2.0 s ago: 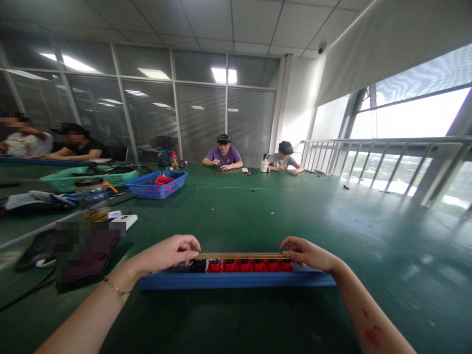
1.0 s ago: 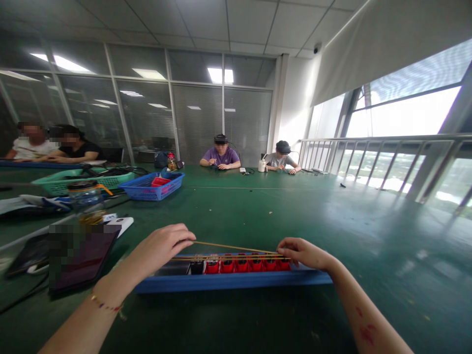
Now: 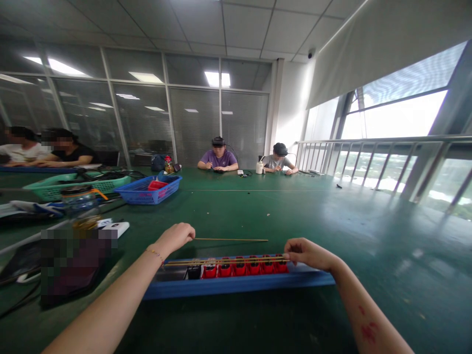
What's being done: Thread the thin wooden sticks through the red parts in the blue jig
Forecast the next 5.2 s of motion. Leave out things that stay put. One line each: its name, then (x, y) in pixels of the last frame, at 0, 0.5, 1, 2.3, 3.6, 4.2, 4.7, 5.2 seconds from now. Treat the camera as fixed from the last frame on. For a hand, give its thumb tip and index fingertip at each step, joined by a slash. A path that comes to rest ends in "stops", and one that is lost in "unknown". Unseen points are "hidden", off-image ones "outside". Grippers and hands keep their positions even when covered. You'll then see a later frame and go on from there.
thin wooden stick: (229, 239) (237, 241) (235, 242) (227, 242) (234, 243) (234, 244) (232, 234) (237, 252)
thin wooden stick: (227, 259) (231, 254) (263, 236) (229, 239) (234, 241) (234, 244) (232, 234) (237, 253)
thin wooden stick: (227, 263) (227, 263) (227, 263) (234, 262) (234, 246) (234, 244) (232, 234) (237, 254)
left hand: (191, 239)/(194, 242) (201, 241)/(202, 243) (199, 242)/(201, 243) (182, 262)/(186, 262) (198, 246)/(198, 248) (194, 244)/(201, 244) (195, 239)/(196, 240) (197, 249)/(196, 251)
right hand: (286, 257)/(288, 259) (287, 240)/(288, 245) (308, 223)/(305, 221) (267, 241)/(263, 239) (271, 241)/(262, 242) (273, 245)/(264, 245) (274, 236)/(269, 235) (283, 250)/(279, 251)

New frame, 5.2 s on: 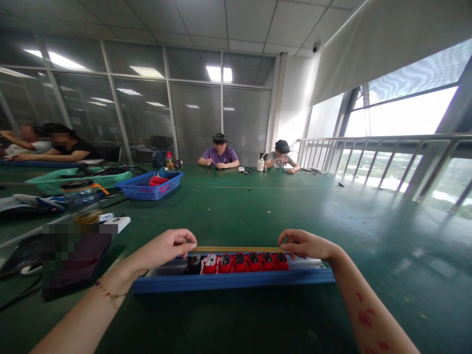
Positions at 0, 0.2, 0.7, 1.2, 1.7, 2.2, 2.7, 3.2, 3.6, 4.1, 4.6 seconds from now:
thin wooden stick: (237, 248) (239, 253) (236, 254) (235, 247) (219, 224) (237, 235) (238, 237) (238, 237) (235, 238) stops
thin wooden stick: (237, 249) (239, 254) (237, 257) (231, 255) (230, 256) (230, 255) (248, 241) (248, 236) (235, 238) stops
thin wooden stick: (237, 250) (239, 256) (236, 258) stops
left hand: (197, 245)/(196, 246) (197, 251)/(196, 251) (193, 252)/(188, 257) (189, 241)/(188, 244) (177, 217)/(177, 217) (199, 235)/(200, 237) (199, 237)/(203, 238) (199, 237)/(202, 239) (202, 235)/(201, 238) (202, 233)/(201, 237) (190, 257)/(193, 259)
right hand: (284, 248)/(280, 248) (284, 252)/(283, 252) (283, 252)/(284, 252) (284, 253)/(284, 252) (287, 258)/(288, 255) (288, 258)/(288, 258) (293, 223)/(293, 233) (287, 231)/(290, 237) (269, 238)/(270, 238) (270, 239)/(267, 238) (271, 239)/(267, 239)

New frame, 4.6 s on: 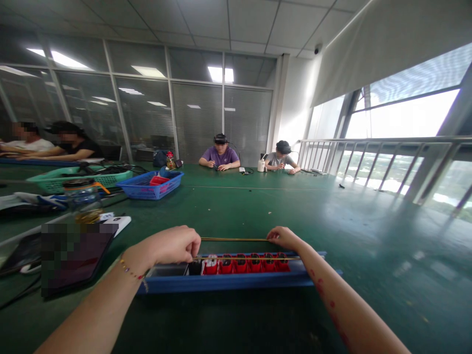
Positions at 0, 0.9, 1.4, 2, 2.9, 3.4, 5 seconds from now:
thin wooden stick: (232, 240) (232, 240) (234, 240) (235, 238) (238, 242) (238, 252) hidden
thin wooden stick: (232, 240) (232, 239) (234, 240) (235, 238) (238, 243) (238, 254) (230, 257)
thin wooden stick: (235, 260) (232, 242) (234, 240) (235, 238) (238, 245) (238, 255) (234, 259)
left hand: (191, 258)/(194, 259) (192, 240)/(196, 242) (195, 240)/(203, 236) (195, 240)/(198, 241) (203, 240)/(201, 245) (199, 252)/(194, 255) unknown
right hand: (272, 240)/(267, 240) (269, 243)/(266, 240) (271, 240)/(266, 241) (275, 243)/(269, 241) (277, 240)/(276, 245) (280, 254)/(281, 251) (284, 254)/(284, 253)

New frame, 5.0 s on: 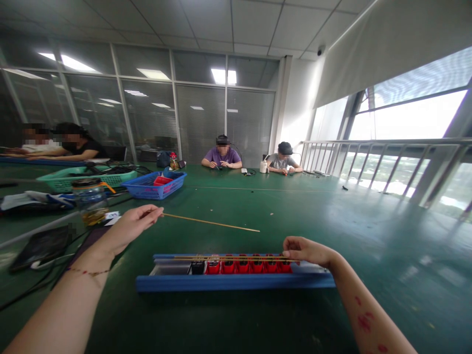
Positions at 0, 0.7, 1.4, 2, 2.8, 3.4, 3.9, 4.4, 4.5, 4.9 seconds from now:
thin wooden stick: (232, 258) (232, 256) (260, 234) (240, 244) (237, 241) (234, 241) (233, 242) (238, 242) stops
thin wooden stick: (237, 260) (237, 260) (237, 260) (237, 260) (237, 260) (241, 249) (221, 243) (238, 243) stops
right hand: (286, 255)/(287, 255) (290, 259)/(292, 261) (303, 225)/(304, 235) (274, 247)/(278, 246) (275, 241)/(272, 241) (275, 242)/(272, 242) (275, 242)/(272, 242) (274, 243)/(271, 243) (274, 242)/(270, 243) (278, 243)/(270, 243)

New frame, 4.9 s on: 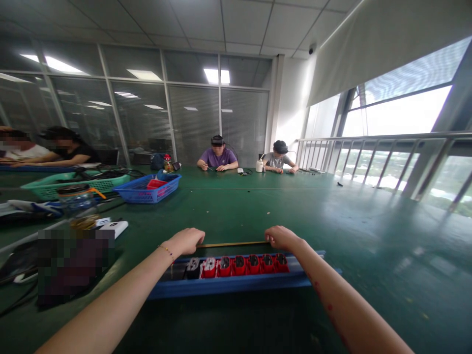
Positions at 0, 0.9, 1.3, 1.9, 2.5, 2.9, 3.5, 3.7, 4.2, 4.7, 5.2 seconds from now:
thin wooden stick: (235, 244) (236, 247) (235, 256) (233, 255) (230, 245) (217, 239) (234, 237) (237, 240) (236, 240) (233, 241) (231, 241)
thin wooden stick: (235, 244) (236, 248) (235, 257) (233, 257) (227, 257) (225, 258) (225, 255) (240, 248) (257, 237) (235, 241) (231, 241)
thin wooden stick: (235, 244) (236, 251) (234, 259) (232, 259) (227, 260) stops
left hand: (192, 247)/(201, 246) (196, 245)/(194, 250) (194, 256)/(191, 260) (191, 254)/(186, 263) (183, 240)/(184, 239) (174, 223)/(175, 222) (199, 237)/(199, 239) stops
right hand: (275, 242)/(267, 242) (283, 251)/(279, 246) (279, 253)/(277, 252) (279, 251)/(276, 253) (280, 253)/(278, 256) (281, 252)/(275, 252) (283, 247)/(279, 247) (289, 232)/(284, 233) (296, 228)/(292, 227) (272, 241)/(267, 234) (266, 240)/(265, 239)

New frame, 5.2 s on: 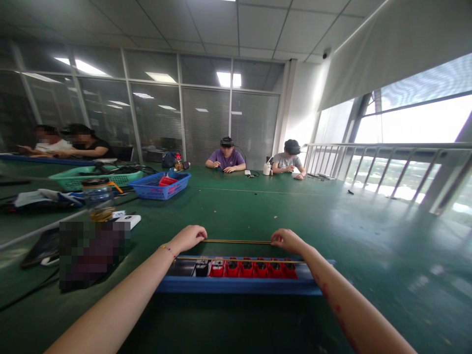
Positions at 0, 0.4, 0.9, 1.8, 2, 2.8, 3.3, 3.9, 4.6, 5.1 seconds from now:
thin wooden stick: (238, 242) (239, 242) (237, 242) (241, 243) (241, 243) (247, 235) (248, 256) (247, 259) (245, 254) (225, 226)
thin wooden stick: (238, 242) (239, 242) (237, 242) (241, 243) (241, 243) (247, 235) (248, 257) (246, 261) (241, 261) (237, 262)
thin wooden stick: (240, 261) (248, 260) (251, 256) (241, 245) (241, 244) (247, 235) (248, 259) (247, 263) (241, 264) (241, 264)
left hand: (205, 237)/(207, 239) (203, 250)/(203, 250) (199, 250)/(199, 251) (209, 241)/(209, 244) (206, 242)/(211, 241) (209, 238)/(211, 242) (207, 252)/(207, 255) (203, 256)/(200, 259) (200, 250)/(199, 253) (179, 212)/(180, 216)
right hand: (273, 244)/(272, 243) (276, 244)/(274, 244) (276, 244)/(274, 244) (275, 244)/(273, 246) (277, 244)/(273, 246) (285, 238)/(281, 237) (295, 257)/(291, 257) (292, 259)/(293, 260) (293, 260)/(293, 261) (294, 264)/(294, 262)

